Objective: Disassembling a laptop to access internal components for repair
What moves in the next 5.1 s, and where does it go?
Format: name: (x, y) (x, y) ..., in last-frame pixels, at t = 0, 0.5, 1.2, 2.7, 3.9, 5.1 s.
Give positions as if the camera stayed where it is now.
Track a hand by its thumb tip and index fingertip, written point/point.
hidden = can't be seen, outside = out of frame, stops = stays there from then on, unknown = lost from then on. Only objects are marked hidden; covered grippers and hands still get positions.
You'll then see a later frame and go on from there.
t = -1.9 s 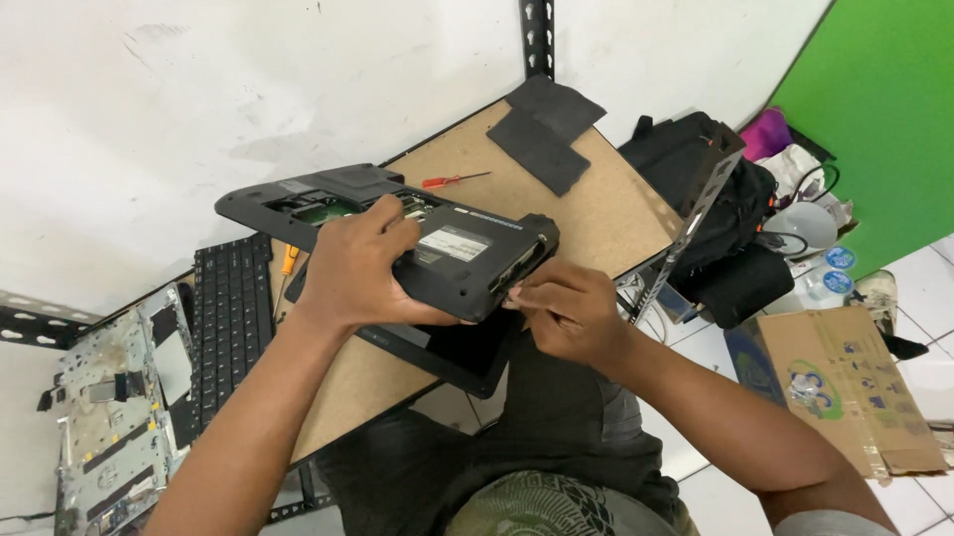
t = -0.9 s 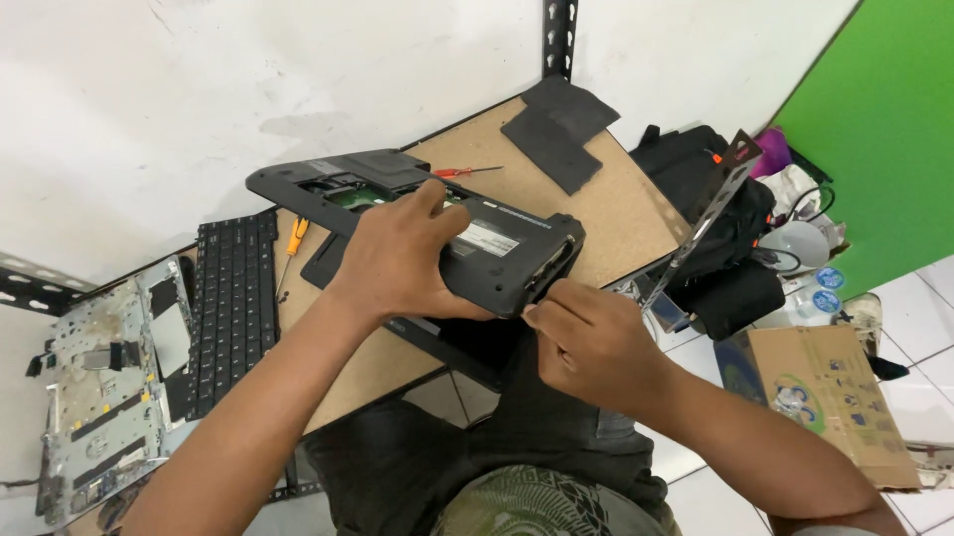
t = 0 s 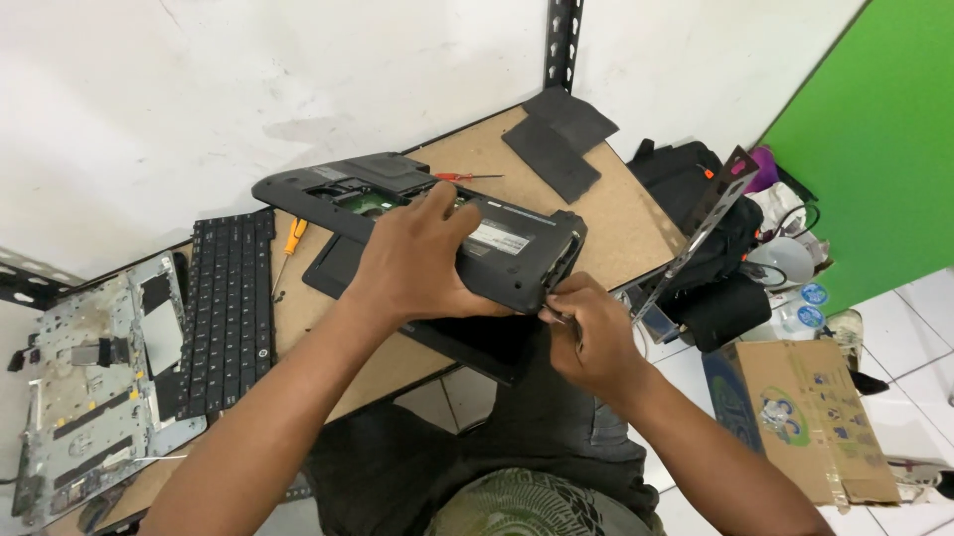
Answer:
small metal pry tool: (552, 310) (559, 321) (562, 326) (594, 290) (579, 253) (578, 263)
left hand: (512, 311)/(470, 235) (531, 315)/(489, 232) (532, 317)/(494, 229) (493, 305)/(423, 238) (499, 293)/(438, 256) (507, 305)/(444, 278)
right hand: (544, 306)/(551, 307) (552, 317)/(559, 328) (553, 323)/(564, 337) (581, 276)/(586, 274) (581, 251)/(581, 249) (581, 259)/(583, 255)

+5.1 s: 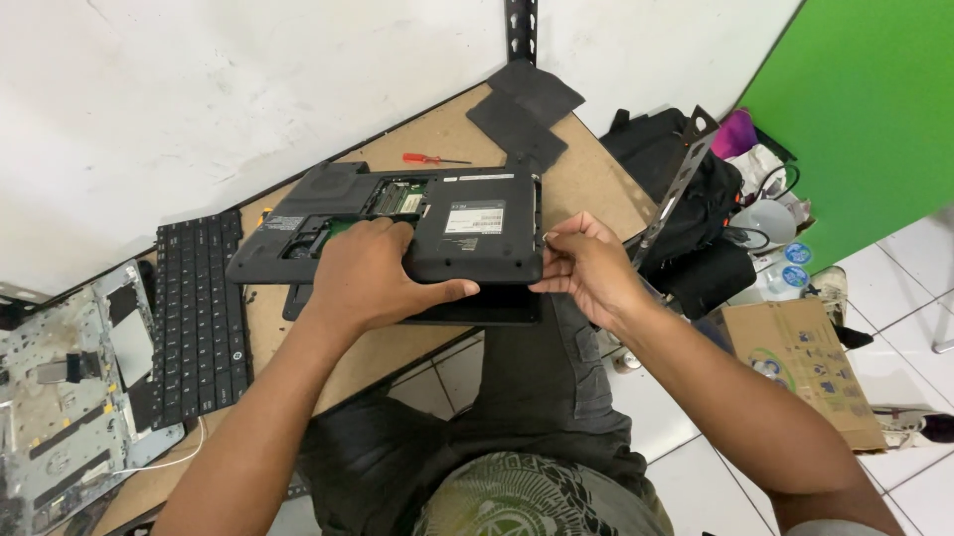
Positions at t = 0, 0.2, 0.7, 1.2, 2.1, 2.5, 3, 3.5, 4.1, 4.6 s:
black laptop: (396, 228) (398, 227) (400, 232) (402, 236) (405, 241) (418, 246) (412, 250) (390, 257) (380, 264) (383, 268)
small metal pry tool: (547, 241) (549, 235) (547, 240) (552, 262) (568, 290) (519, 338) (581, 292) (546, 268) (527, 269) (525, 280)
black plastic cover panel: (516, 131) (516, 131) (516, 131) (516, 131) (512, 122) (507, 105) stops
left hand: (473, 289)/(408, 267) (475, 293)/(406, 269) (478, 299)/(417, 260) (482, 301)/(422, 262) (490, 306)/(431, 261) (514, 292)/(455, 263) (504, 304)/(441, 271) (473, 336)/(409, 312) (459, 337)/(391, 325) (463, 341)/(397, 324)
right hand: (550, 236)/(552, 233) (553, 229)/(557, 227) (547, 234)/(551, 231) (552, 262)/(556, 257) (560, 289)/(567, 282) (507, 337)/(514, 333) (582, 277)/(588, 273) (544, 268)/(547, 263) (526, 266)/(529, 261) (526, 280)/(529, 276)

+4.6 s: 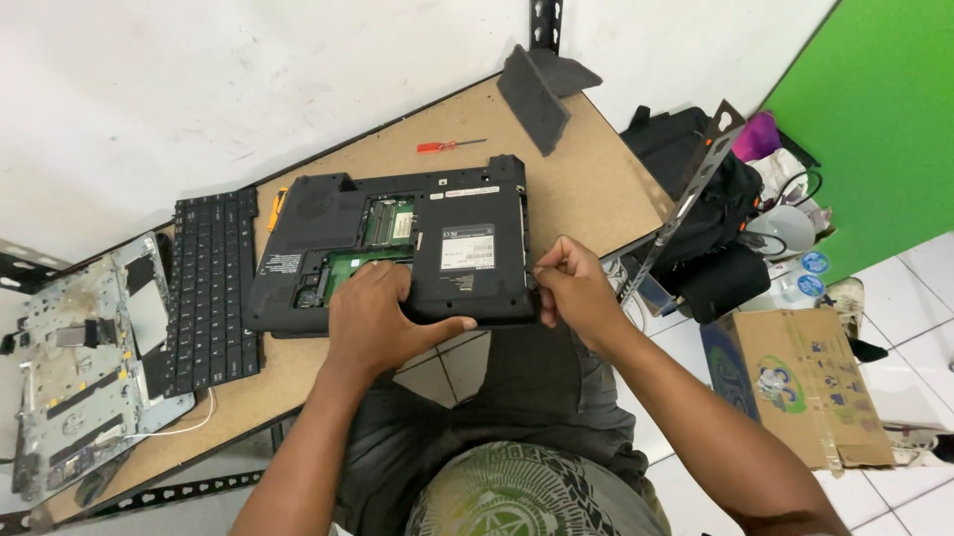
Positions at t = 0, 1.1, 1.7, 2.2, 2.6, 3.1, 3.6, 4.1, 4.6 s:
small metal pry tool: (535, 271) (563, 273) (556, 246) (555, 245) (556, 242) (556, 242) (557, 238) (554, 236) (550, 242)
left hand: (471, 328)/(406, 307) (501, 295)/(436, 274) (501, 271)/(437, 254) (502, 264)/(438, 250) (507, 261)/(440, 247) stops
right hand: (536, 271)/(539, 267) (555, 271)/(564, 267) (552, 247)/(557, 238) (548, 249)/(557, 235) (550, 244)/(562, 236) (550, 240)/(559, 232) (550, 239)/(562, 226) (547, 239)/(561, 226) (546, 244)/(554, 238)

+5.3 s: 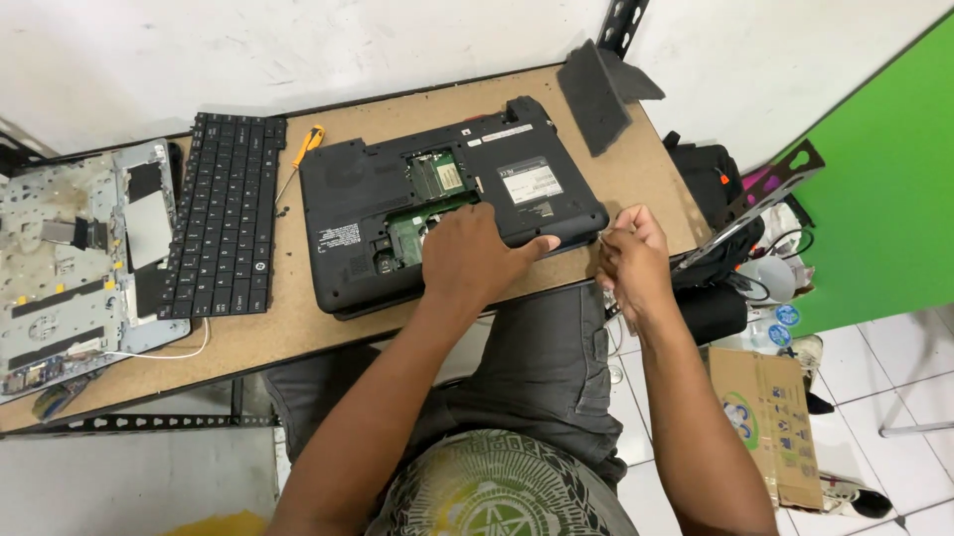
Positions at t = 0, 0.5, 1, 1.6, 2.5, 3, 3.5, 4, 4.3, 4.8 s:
small metal pry tool: (605, 235) (608, 228) (606, 227) (606, 226) (561, 247) (557, 253) (551, 254) (545, 256) (538, 265) (546, 263)
left hand: (557, 240)/(486, 219) (467, 284)/(459, 249) (464, 275)/(456, 248) (463, 265)/(459, 241) (480, 266)/(473, 240) (481, 269)/(474, 239) (481, 272)/(474, 244) (491, 277)/(477, 240) (507, 274)/(482, 243) (506, 282)/(486, 250)
right hand: (603, 235)/(619, 224) (607, 231)/(620, 221) (606, 227)/(619, 214) (609, 225)/(622, 218) (561, 248)/(581, 240) (547, 257)/(571, 250) (540, 258)/(534, 257) (541, 256)/(536, 256) (534, 265)/(528, 265) (539, 261)/(536, 262)

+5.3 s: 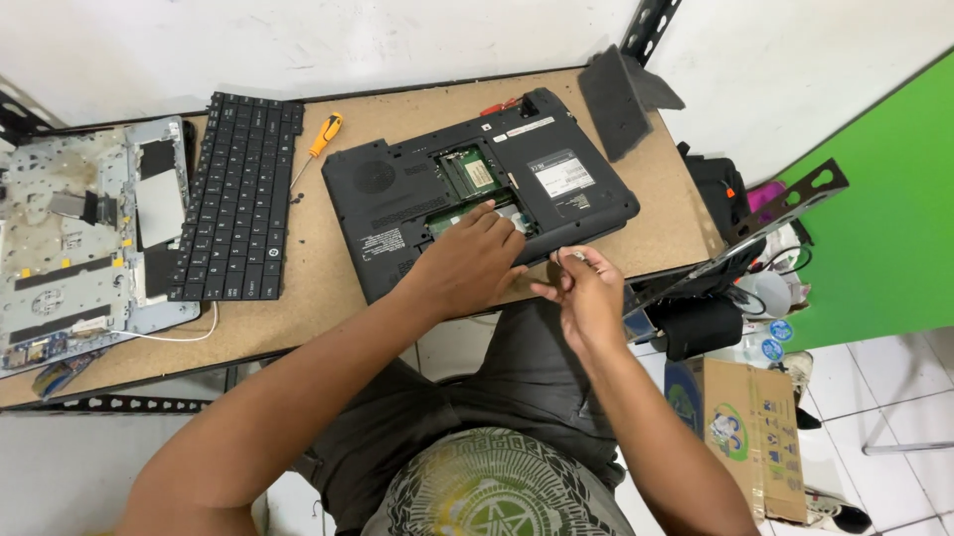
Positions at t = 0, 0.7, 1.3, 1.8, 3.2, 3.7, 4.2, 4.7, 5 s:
small metal pry tool: (574, 256) (568, 257) (552, 262) (540, 266) (579, 248) (586, 242) (596, 236) (606, 233) (609, 230)
left hand: (526, 273)/(510, 242) (520, 269)/(508, 249) (516, 258)/(501, 246) (496, 275)/(490, 250) (477, 278)/(499, 238) stops
right hand: (561, 253)/(554, 251) (552, 255)/(548, 256) (535, 263)/(532, 255) (521, 266)/(528, 254) (553, 250)/(583, 211) (562, 242)/(624, 200) (576, 239)/(634, 196) (591, 237)/(631, 202) (597, 236)/(629, 200)

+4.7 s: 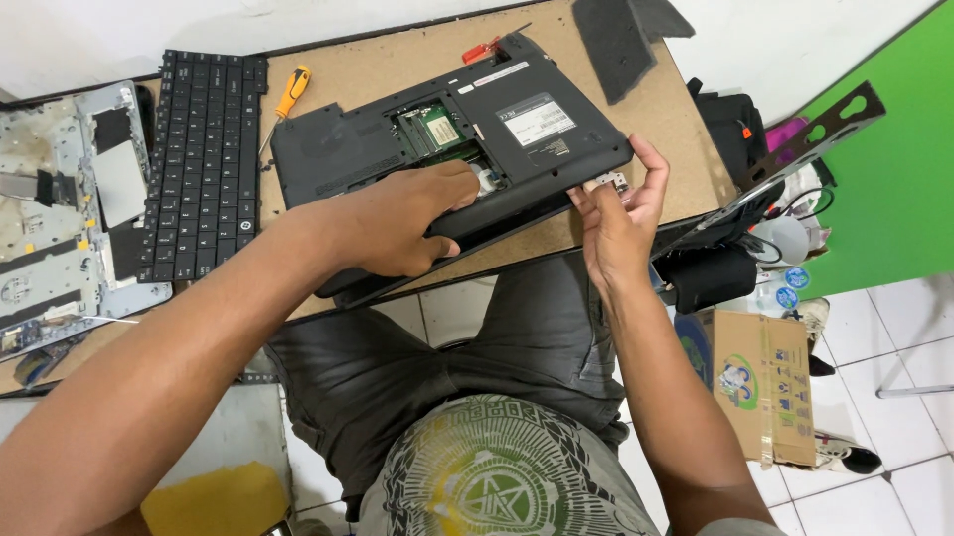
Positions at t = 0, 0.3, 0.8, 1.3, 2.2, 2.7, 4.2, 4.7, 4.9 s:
small metal pry tool: (607, 183) (610, 180) (606, 184) (606, 191) (566, 215) (557, 221) hidden hidden hidden
left hand: (461, 247)/(483, 198) (461, 249)/(482, 200) (461, 250)/(489, 196) (449, 253)/(477, 209) (441, 248)/(465, 213) (459, 252)/(460, 217) (519, 223)/(494, 214) (512, 228)/(494, 213) (513, 227)/(495, 214)
right hand: (590, 189)/(634, 147) (597, 188)/(632, 145) (591, 191)/(614, 136) (583, 203)/(611, 152) (538, 223)/(566, 166) (530, 222)/(561, 169) (536, 220)/(569, 164) (539, 217)/(559, 177) (538, 217)/(558, 180)

